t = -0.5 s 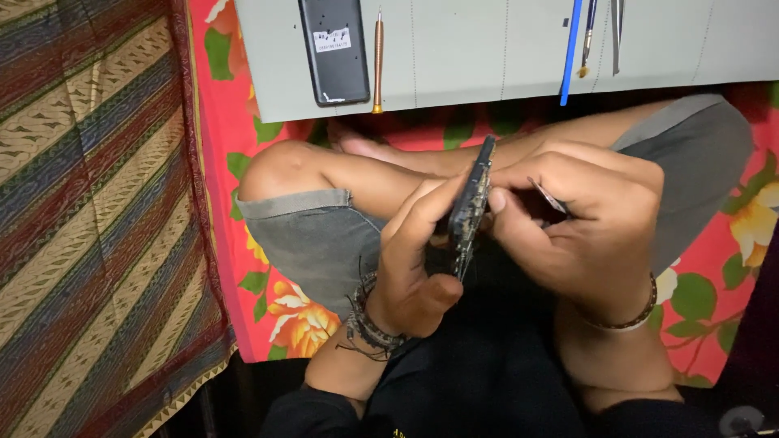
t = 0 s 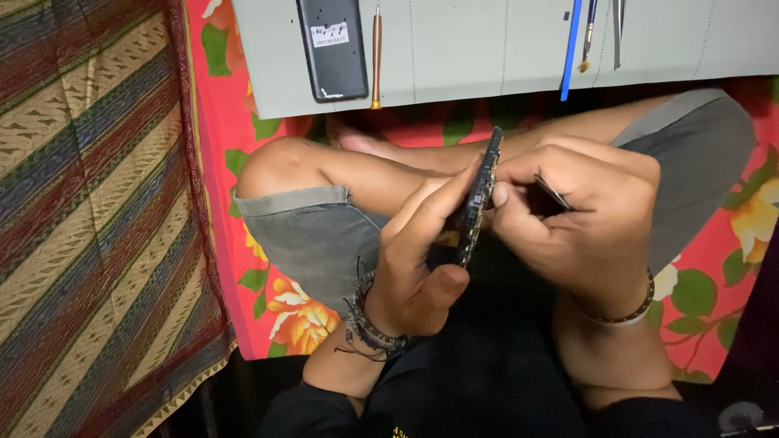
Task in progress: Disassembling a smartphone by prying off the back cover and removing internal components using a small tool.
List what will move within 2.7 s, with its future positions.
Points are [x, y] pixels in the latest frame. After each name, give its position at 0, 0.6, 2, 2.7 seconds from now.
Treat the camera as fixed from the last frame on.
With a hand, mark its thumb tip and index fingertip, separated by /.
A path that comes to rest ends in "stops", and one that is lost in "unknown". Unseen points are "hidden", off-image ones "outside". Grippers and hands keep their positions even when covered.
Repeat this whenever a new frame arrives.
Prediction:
opened smartphone with exposed circuit board: [481, 198] [489, 200] [443, 220] [445, 218]
metal tweezers: [553, 193] [568, 195] [590, 207] [578, 210]
left hand: [467, 273]/[483, 165] [469, 272]/[488, 167] [373, 212]/[476, 201] [376, 201]/[481, 205]
right hand: [491, 185]/[497, 184] [504, 187]/[503, 190] [496, 207]/[512, 197] [495, 204]/[504, 192]

